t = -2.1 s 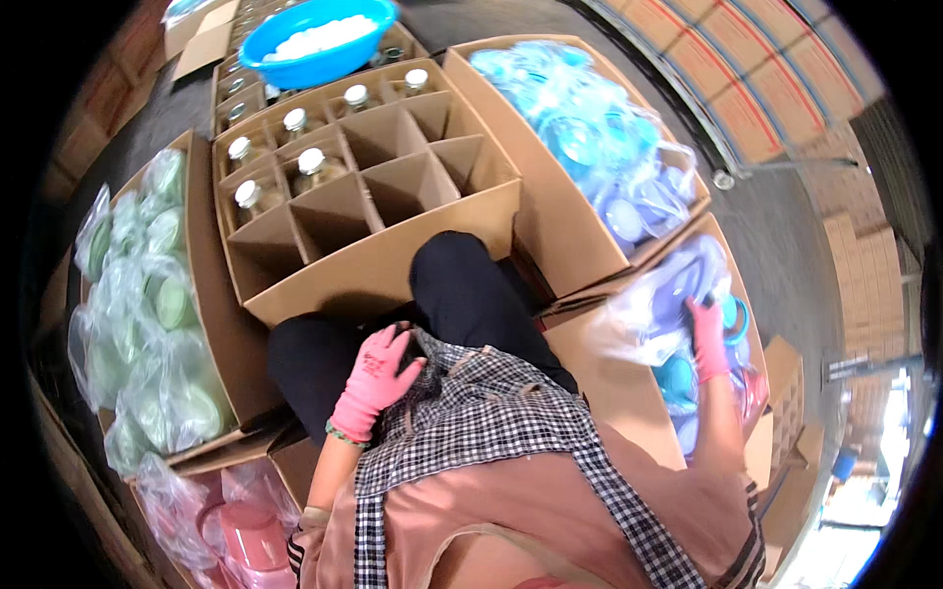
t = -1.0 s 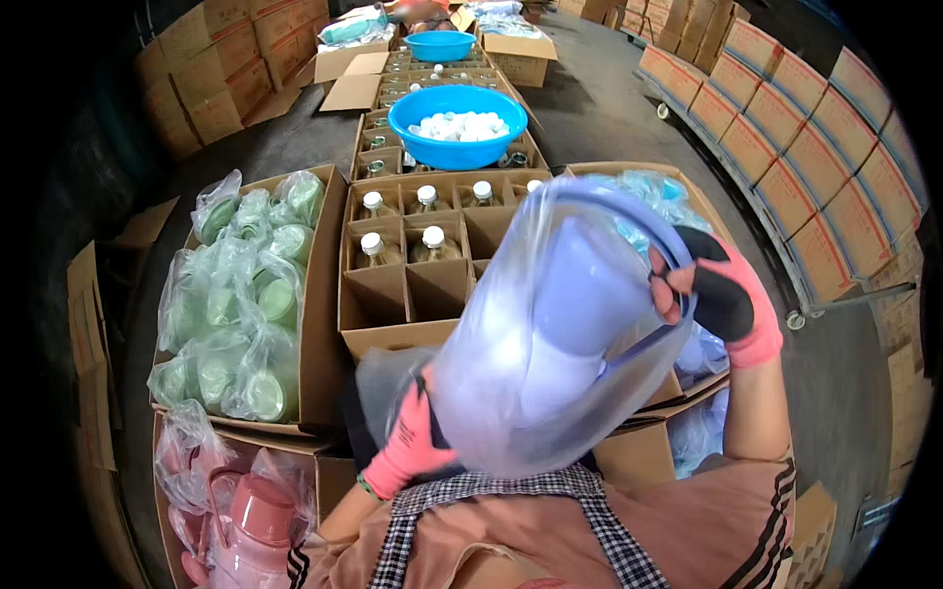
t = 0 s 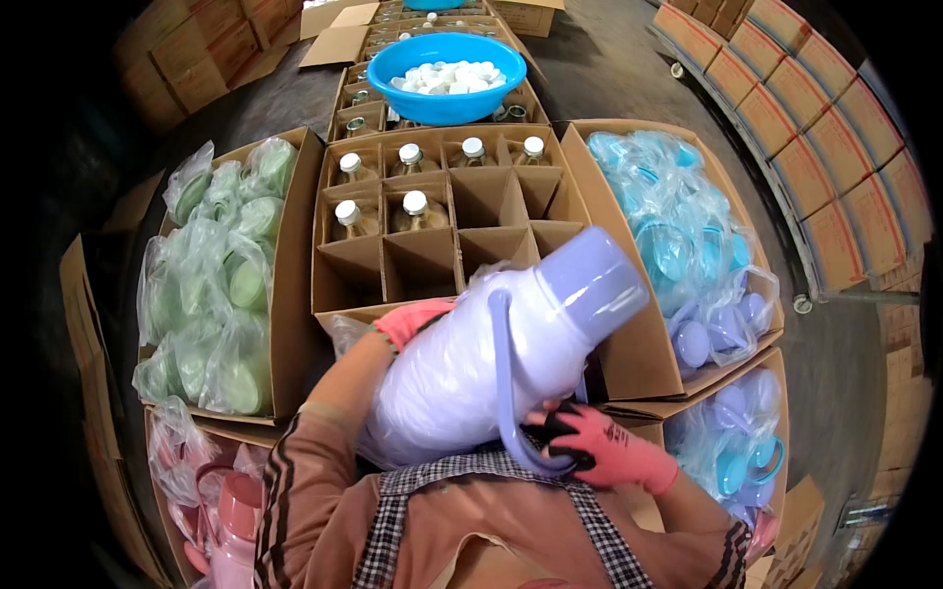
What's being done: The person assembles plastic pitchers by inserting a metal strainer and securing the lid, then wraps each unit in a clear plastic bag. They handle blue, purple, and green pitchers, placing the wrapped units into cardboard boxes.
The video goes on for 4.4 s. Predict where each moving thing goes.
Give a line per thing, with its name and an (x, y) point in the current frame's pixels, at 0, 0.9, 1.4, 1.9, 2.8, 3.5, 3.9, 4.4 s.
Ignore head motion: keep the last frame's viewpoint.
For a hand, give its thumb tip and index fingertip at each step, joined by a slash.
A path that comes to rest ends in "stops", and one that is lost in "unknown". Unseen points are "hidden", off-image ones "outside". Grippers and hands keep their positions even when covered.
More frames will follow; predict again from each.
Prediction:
purple pitcher body: (460, 368) (499, 388) (498, 400) (466, 175) (428, 361) (444, 358) (433, 382) (443, 410)
purple cup-shaped lid: (592, 283) (301, 287) (330, 317) hidden hidden hidden hidden hidden
round purple pitcher base: (376, 412) (350, 404) (321, 255) (333, 14) (423, 277) (431, 275) (432, 307) (455, 270)
clear plastic bag: (427, 375) (413, 397) (397, 405) (433, 381) (406, 439) stops
left hand: (469, 310)/(485, 314) (429, 406)/(407, 364) (414, 408)/(406, 378) (463, 463)/(481, 448) (363, 275)/(345, 252) (412, 309)/(376, 264) (366, 277)/(377, 255) (424, 359)/(409, 301)
right hand: (568, 471)/(548, 449) (641, 299)/(654, 246) (540, 408)/(522, 363) (534, 323)/(555, 263) (518, 282)/(505, 261) (511, 229)/(478, 229) (507, 289)/(490, 257) (579, 164)/(486, 156)

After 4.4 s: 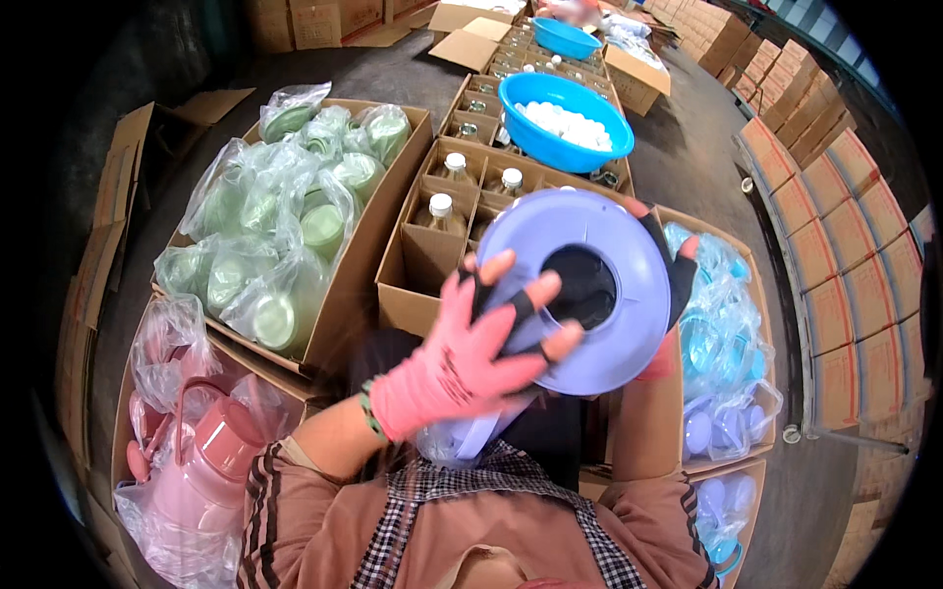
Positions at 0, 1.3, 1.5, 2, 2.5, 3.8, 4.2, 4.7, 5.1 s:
purple pitcher body: (494, 412) (491, 359) (491, 359) (491, 359) (491, 359) (471, 375) (468, 381) (462, 407) (459, 409)
round purple pitcher base: (575, 290) (390, 223) (405, 219) (346, 232) (365, 224) (507, 287) (506, 293) (504, 317) (504, 315)
silver flask liner with white cap: hidden (495, 238) (499, 238) (557, 139) (514, 212) hidden hidden hidden hidden
left hand: (519, 355)/(539, 298) (375, 244)/(382, 239) (384, 246)/(386, 239) (400, 221)/(419, 221) (415, 211)/(440, 219) (464, 282)/(467, 249) (464, 301)/(466, 252) (455, 373)/(463, 310) (467, 380)/(480, 336)
right hand: (688, 245)/(623, 210) (492, 245)/(506, 221) (494, 234)/(510, 215) (692, 191)/(680, 192) (583, 256)/(563, 240) (562, 269)/(536, 266) (564, 278)/(539, 269) (532, 388)/(549, 330) (531, 387)/(543, 338)

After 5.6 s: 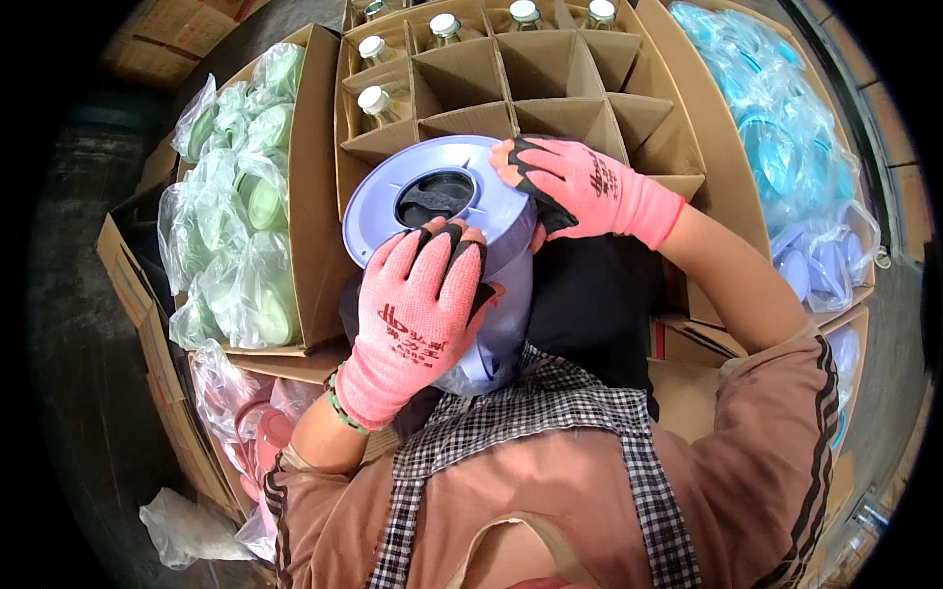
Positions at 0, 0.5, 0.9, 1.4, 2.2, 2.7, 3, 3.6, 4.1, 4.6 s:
purple pitcher body: (494, 317) (489, 283) (475, 313) (482, 316) (482, 321) (477, 317) (472, 320) (456, 326) (459, 312) (470, 319)
round purple pitcher base: (438, 206) (443, 192) (434, 206) (430, 213) (414, 238) (422, 225) (418, 231) (439, 223) (451, 214) (457, 218)
left hand: (477, 298)/(475, 240) (505, 320)/(454, 227) (456, 308)/(428, 239) (469, 293)/(443, 252) (476, 187)/(505, 151) (434, 324)/(433, 261) (441, 319)/(436, 268) (415, 303)/(387, 250) (409, 266)/(375, 222) (390, 241)/(366, 209)
right hand: (544, 234)/(511, 177) (538, 100)/(501, 88) (509, 157)/(484, 143) (525, 234)/(505, 182) (493, 178)/(513, 241) (488, 206)/(511, 265) (489, 213)/(508, 263) (485, 295)/(474, 239) (512, 106)/(476, 126) (487, 131)/(453, 146)

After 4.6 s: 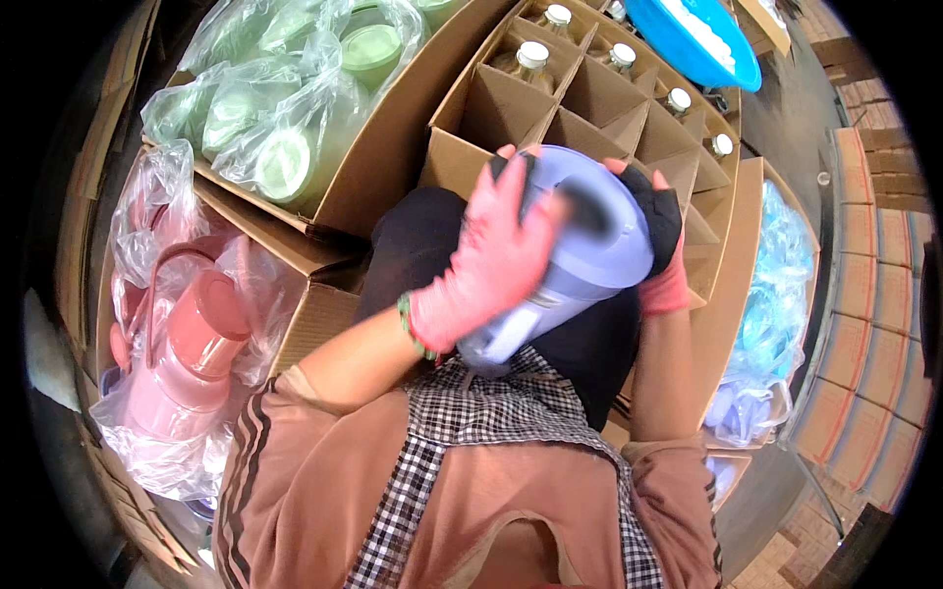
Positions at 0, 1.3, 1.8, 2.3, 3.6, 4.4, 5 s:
purple pitcher body: (533, 306) (522, 295) (533, 306) (635, 290) (556, 253) stops
round purple pitcher base: (578, 218) (580, 246) (573, 239) (739, 243) (616, 161) stops
clear plastic bag: (483, 358) (483, 358) (484, 355) (321, 58) (675, 185) (701, 205) (669, 109)
left hand: (542, 197)/(529, 149) (525, 170)/(556, 197) (506, 302)/(513, 253) (154, 67)/(166, 53) (320, 99)/(360, 76) (521, 197)/(527, 138) outside
right hand: (650, 181)/(617, 166) (627, 355)/(619, 342) (515, 358)/(511, 355) (642, 372)/(647, 348) (627, 349)/(651, 330) (611, 447)/(660, 390) (730, 231)/(700, 161)

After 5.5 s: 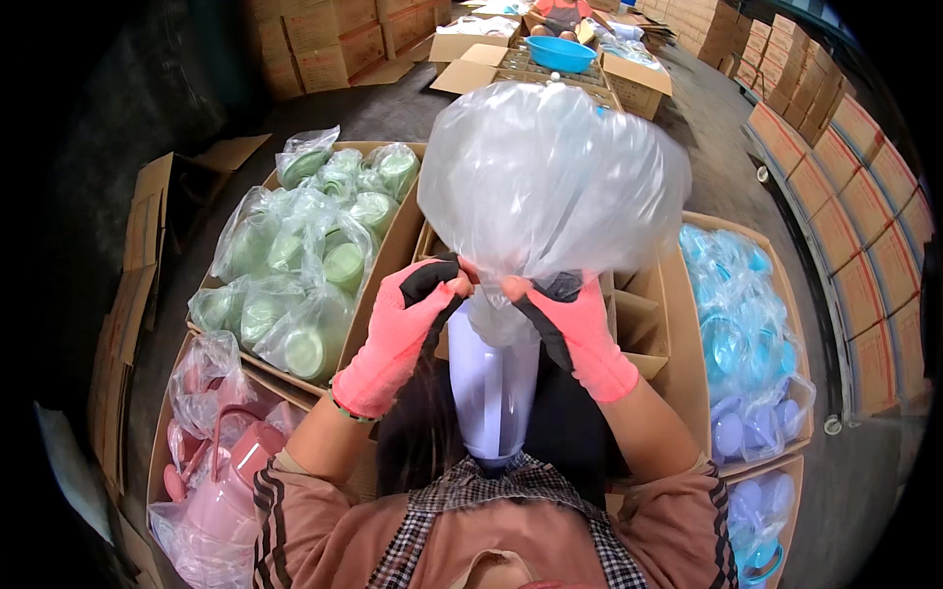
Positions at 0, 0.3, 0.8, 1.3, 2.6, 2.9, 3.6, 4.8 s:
purple pitcher body: (494, 375) (494, 375) (494, 375) (494, 375) (564, 333) (550, 324) (543, 355) (328, 320)
round purple pitcher base: (492, 294) (492, 294) (492, 294) (492, 294) (540, 202) (494, 213) (458, 277) hidden
clear plastic bag: (548, 188) (533, 223) (494, 191) (499, 286) (545, 317) (522, 312) (515, 341) (303, 334)
green pitcher in plastic bag: (306, 343) (306, 343) (306, 343) (306, 343) (306, 343) (306, 343) (305, 340) (130, 453)
left hand: (459, 285)/(471, 276) (472, 269)/(477, 253) (403, 188)/(406, 182) (438, 343)/(444, 333) (507, 424)/(494, 384) (532, 441)/(499, 382) (290, 293)/(296, 311) unknown
right hand: (509, 289)/(510, 254) (488, 319)/(508, 262) (584, 260)/(584, 256) (547, 368)/(550, 360) (604, 408)/(627, 377) (623, 381)/(616, 378) (613, 362)/(616, 347) (292, 254)/(306, 268)

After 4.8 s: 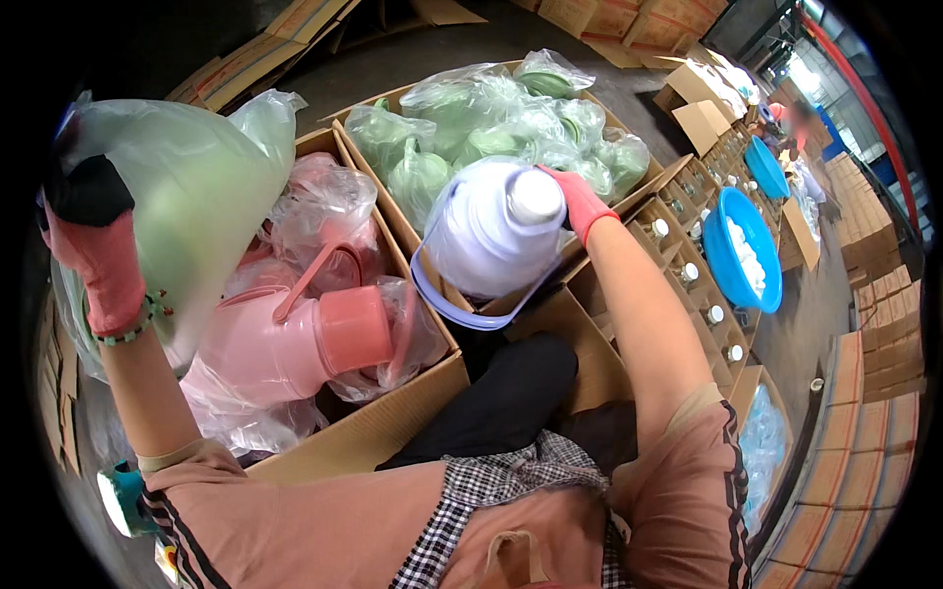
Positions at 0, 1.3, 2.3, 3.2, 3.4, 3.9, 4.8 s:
purple pitcher body: (494, 236) (468, 257) stops
purple cup-shaped lid: hidden hidden hidden hidden hidden (590, 296) (467, 254)
clear plastic bag: (479, 236) hidden (517, 295) hidden hidden hidden hidden
green pitcher in plastic bag: (177, 214) (839, 508) (738, 419) (671, 478) (674, 474) (667, 461) (649, 441)
right hand: (537, 163)/(529, 182) (712, 423)/(750, 391) (692, 406)/(687, 391) (691, 440)/(680, 437) (694, 436)/(682, 433) (694, 432)/(682, 421) (671, 456)/(663, 448)

